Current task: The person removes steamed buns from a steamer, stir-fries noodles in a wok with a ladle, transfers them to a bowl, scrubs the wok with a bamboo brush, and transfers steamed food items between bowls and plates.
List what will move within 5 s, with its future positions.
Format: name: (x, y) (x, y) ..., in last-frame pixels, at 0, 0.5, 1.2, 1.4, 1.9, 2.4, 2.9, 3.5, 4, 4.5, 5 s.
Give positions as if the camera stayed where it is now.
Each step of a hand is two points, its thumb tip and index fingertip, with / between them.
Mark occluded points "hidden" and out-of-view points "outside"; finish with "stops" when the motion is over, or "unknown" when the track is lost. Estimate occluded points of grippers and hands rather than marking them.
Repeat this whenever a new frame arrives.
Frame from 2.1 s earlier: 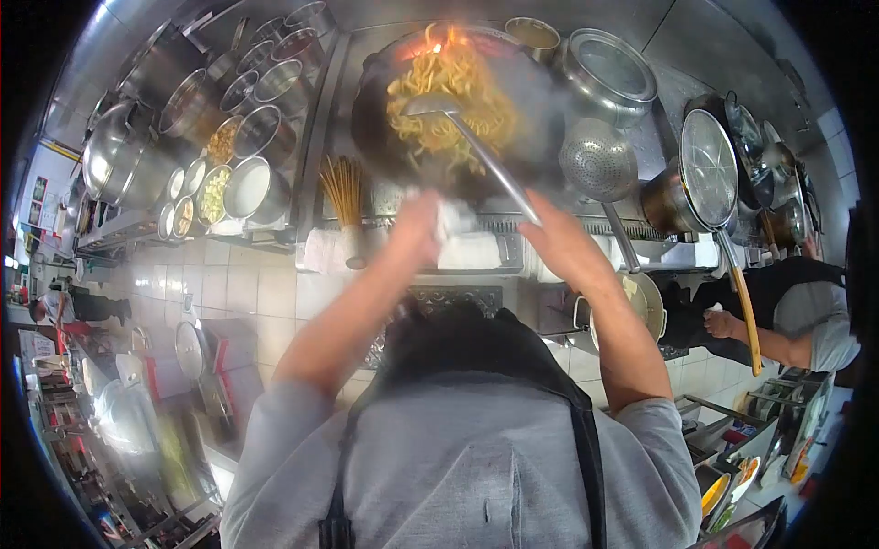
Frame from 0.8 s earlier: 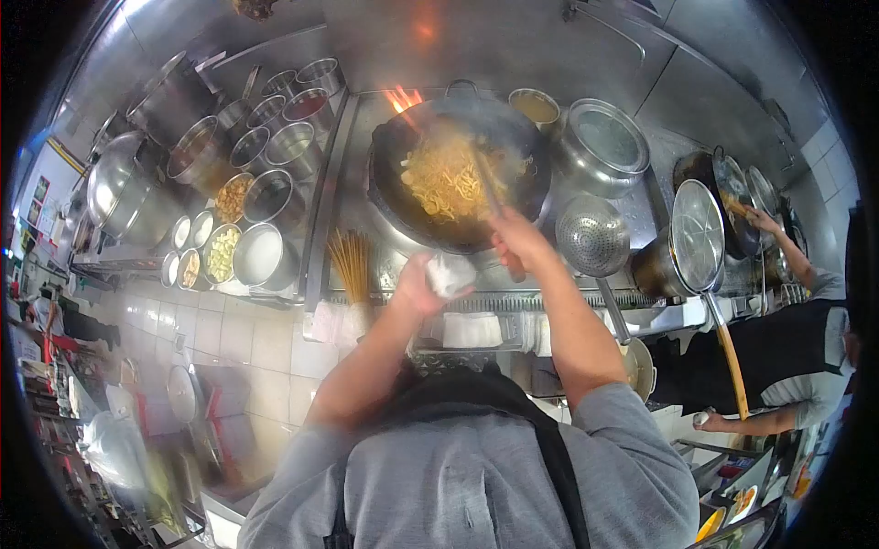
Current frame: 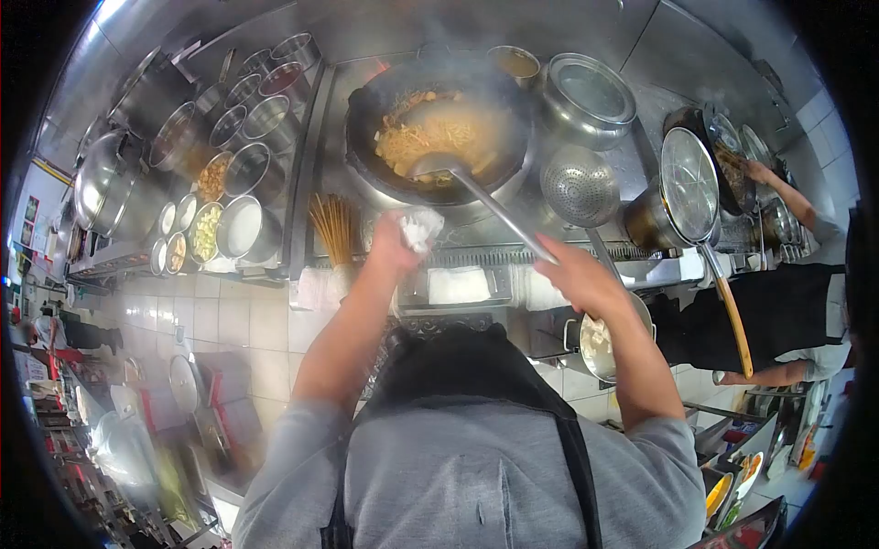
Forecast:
black wok: (438, 130) (436, 129) (437, 140) (441, 149) (441, 144) (437, 128) (434, 127) (431, 124) (436, 127) (440, 156) (429, 172)
long steel ladle: (494, 206) (462, 191) (501, 176) (479, 172) (491, 202) (552, 206) (556, 160) (501, 128) (489, 177) (487, 190) (493, 172)
small white cloth: (419, 229) (436, 207) (442, 225) (441, 238) (431, 225) (426, 206) (409, 242) (433, 205) (426, 207) (435, 259) (412, 294)
stir-fried noodles: (433, 141) (433, 125) (445, 169) (445, 153) (440, 138) (429, 140) (429, 140) (429, 140) (440, 139) (453, 136) (429, 137)
left hand: (401, 210)/(422, 207) (431, 185)/(440, 184) (431, 204)/(440, 201) (433, 206)/(444, 207) (421, 208)/(427, 208) (420, 191)/(425, 190) (393, 215)/(418, 219) (434, 186)/(434, 188) (423, 187)/(427, 187) (425, 240)/(432, 239) (409, 268)/(412, 265)
right hand: (540, 259)/(537, 228) (505, 250)/(507, 220) (544, 228)/(542, 203) (529, 239)/(528, 209) (543, 260)/(543, 240) (621, 272)/(613, 232) (609, 209)/(602, 177) (523, 168)/(520, 166) (549, 221)/(543, 191) (525, 254)/(529, 227) (525, 236)/(521, 206)

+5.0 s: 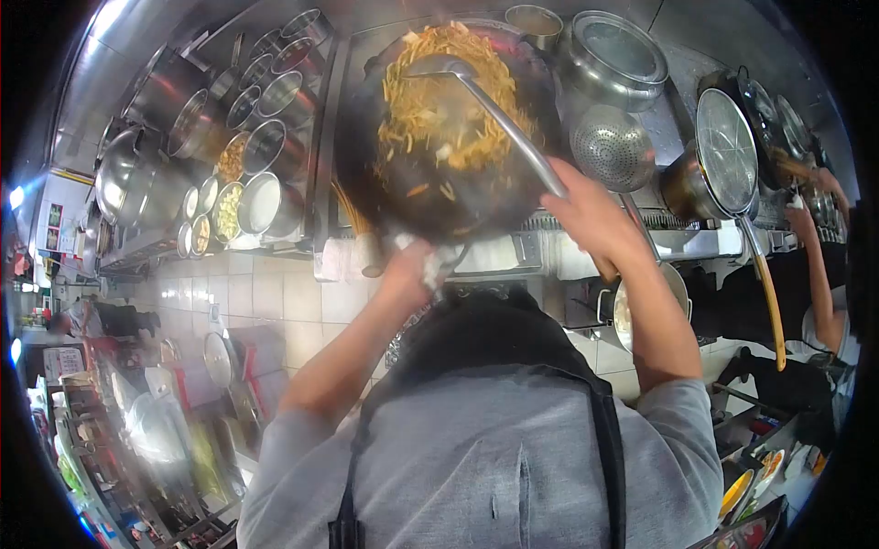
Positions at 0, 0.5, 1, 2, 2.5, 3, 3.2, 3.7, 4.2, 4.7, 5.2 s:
black wok: (446, 135) (446, 132) (449, 128) (460, 113) (457, 107) (501, 130) (515, 159) (593, 420) outside outside outside
long steel ladle: (511, 130) (530, 144) (528, 166) (525, 153) (590, 168) (557, 240) (531, 326) (435, 533) outside outside outside
small white cloth: (434, 262) (423, 261) (418, 218) (425, 205) (425, 206) (425, 223) (392, 229) (473, 334) (504, 545) outside outside
stir-fried noodles: (446, 99) (449, 111) (454, 132) (472, 109) (457, 114) (501, 160) (506, 193) (554, 446) outside outside outside
left hand: (430, 235)/(433, 233) (423, 236)/(427, 237) (411, 195)/(420, 199) (421, 194)/(427, 194) (428, 196)/(430, 190) (429, 208)/(428, 193) (400, 211)/(403, 215) (498, 333)/(497, 332) outside outside outside
right hand: (548, 200)/(545, 167) (582, 231)/(575, 201) (596, 240)/(583, 212) (565, 203)/(558, 180) (598, 204)/(588, 202) (567, 257)/(550, 252) (529, 349)/(514, 338) (417, 531)/(418, 526) outside outside outside

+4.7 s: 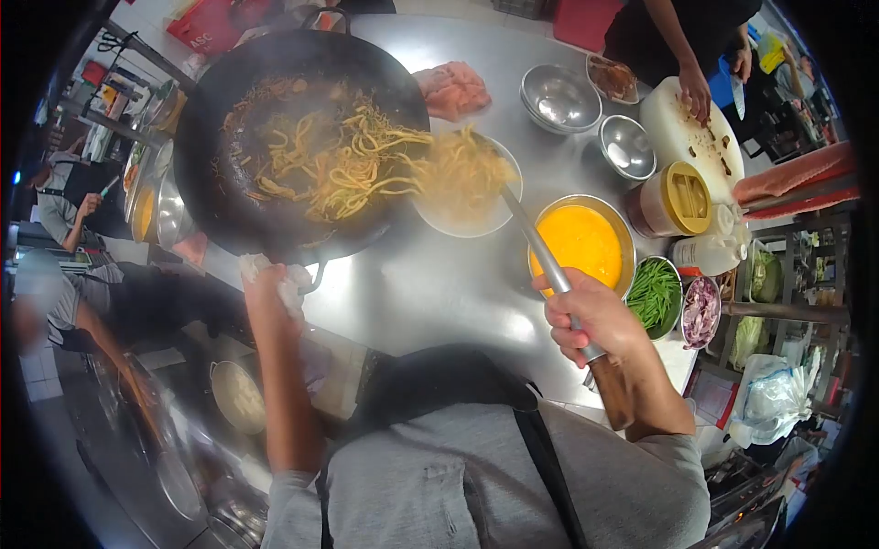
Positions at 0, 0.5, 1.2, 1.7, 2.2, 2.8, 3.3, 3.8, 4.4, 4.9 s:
black wok: (302, 148) (306, 135) (305, 146) (309, 141) (315, 138) (319, 131) (310, 115) (317, 114) (318, 116) (316, 109)
long steel ladle: (538, 250) (521, 269) (431, 256) (413, 216) (422, 175) (466, 234) (528, 244) (501, 279) (536, 249) (573, 279)
small white cloth: (286, 280) (281, 262) (283, 273) (285, 271) (291, 273) (293, 258) (296, 236) (300, 230) (285, 235) (290, 229)
stir-fried noodles: (391, 167) (371, 165) (377, 158) (413, 166) (414, 169) (448, 191) (464, 207) stops
left hand: (276, 266)/(266, 257) (274, 247)/(264, 233) (279, 255)/(271, 234) (283, 261)/(277, 230) (288, 258)/(279, 229) (290, 244)/(278, 220) (290, 226)/(279, 202) (290, 220)/(279, 198) (274, 227)/(264, 202) (279, 217)/(262, 194)
right hand: (556, 303)/(540, 287) (518, 333)/(525, 303) (483, 319)/(482, 288) (449, 286)/(453, 250) (446, 245)/(454, 217) (483, 300)/(491, 272) (558, 309)/(564, 276) (528, 351)/(539, 318) (571, 314)/(576, 278) (574, 353)/(574, 322)

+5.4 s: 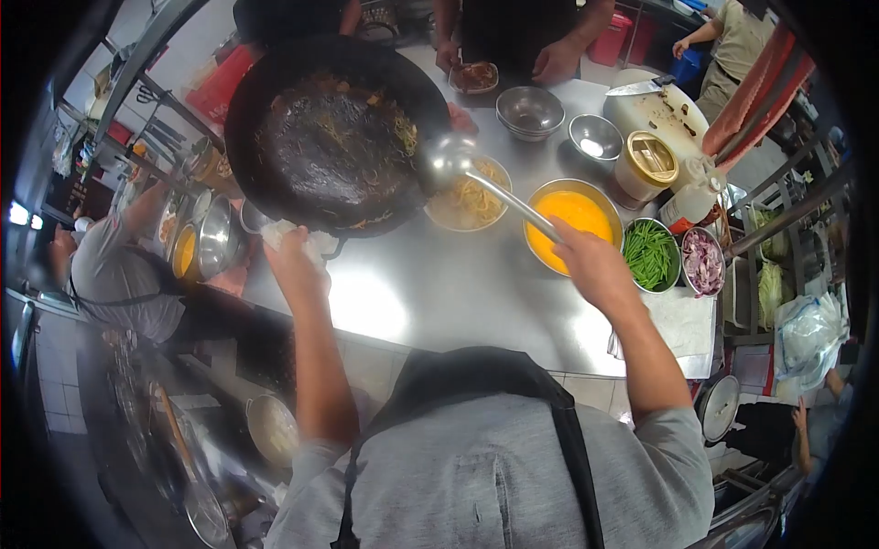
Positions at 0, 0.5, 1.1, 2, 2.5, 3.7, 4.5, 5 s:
black wok: (338, 136) (292, 296) outside outside outside stops
long steel ladle: (515, 203) (418, 312) (378, 542) outside outside outside outside outside
small white cloth: (310, 244) (284, 425) outside outside outside hidden hidden hidden
left hand: (299, 229)/(284, 219) (269, 417)/(267, 406) outside outside outside (502, 449)/(504, 442) (458, 476)/(485, 468) (459, 440)/(478, 424)
right hand: (558, 248)/(557, 219) (481, 343)/(465, 315) (407, 513)/(389, 510) outside outside outside outside outside

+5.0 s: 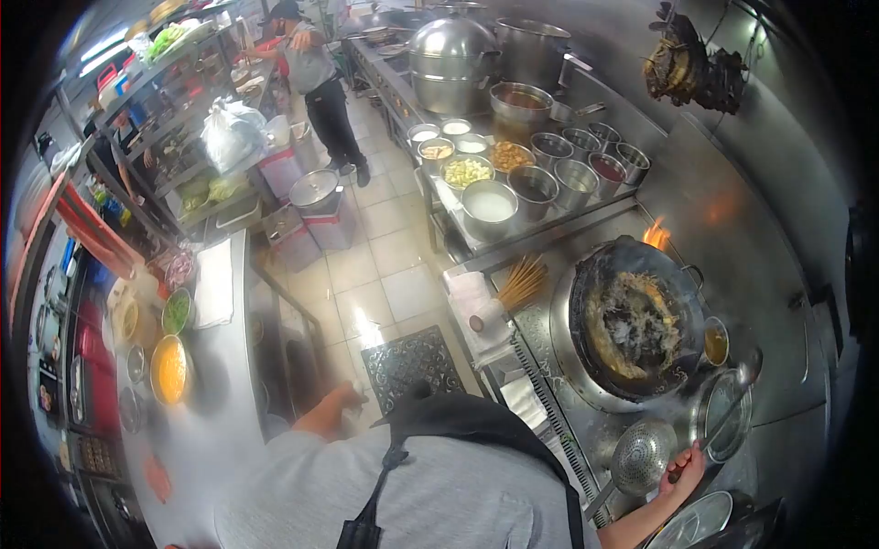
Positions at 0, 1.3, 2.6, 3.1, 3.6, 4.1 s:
long steel ladle: (717, 425) (712, 447) (659, 435) (578, 475) (580, 487) hidden
small white cloth: hidden hidden (363, 359) (339, 343) (317, 343) (273, 337)
left hand: (369, 401)/(354, 393) (375, 384)/(368, 382) (374, 376)/(362, 361) (344, 331)/(345, 339) (326, 332)/(328, 339) (274, 322)/(271, 325)
right hand: (700, 444)/(695, 445) (699, 452)/(697, 452) (606, 462)/(613, 459) (521, 469)/(535, 471) (522, 453)/(517, 445) (510, 415)/(501, 412)

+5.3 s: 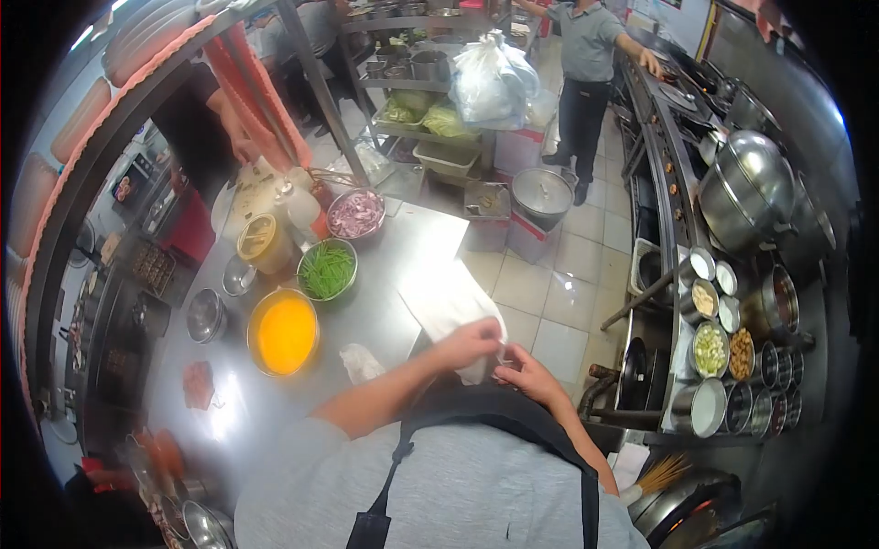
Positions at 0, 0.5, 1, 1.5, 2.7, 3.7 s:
large white towel: (453, 310) (545, 320) (585, 263) (676, 201) (761, 190) (776, 182)
left hand: (497, 343)/(494, 342) (541, 317)/(538, 308) (582, 259)/(593, 246) (672, 163)/(677, 168) (600, 164)/(597, 170) (596, 170)/(593, 176)
right hand: (505, 365)/(502, 352) (559, 301)/(555, 308) (632, 245)/(634, 248) (713, 181)/(704, 177) (772, 195)/(777, 204) (792, 190)/(791, 193)

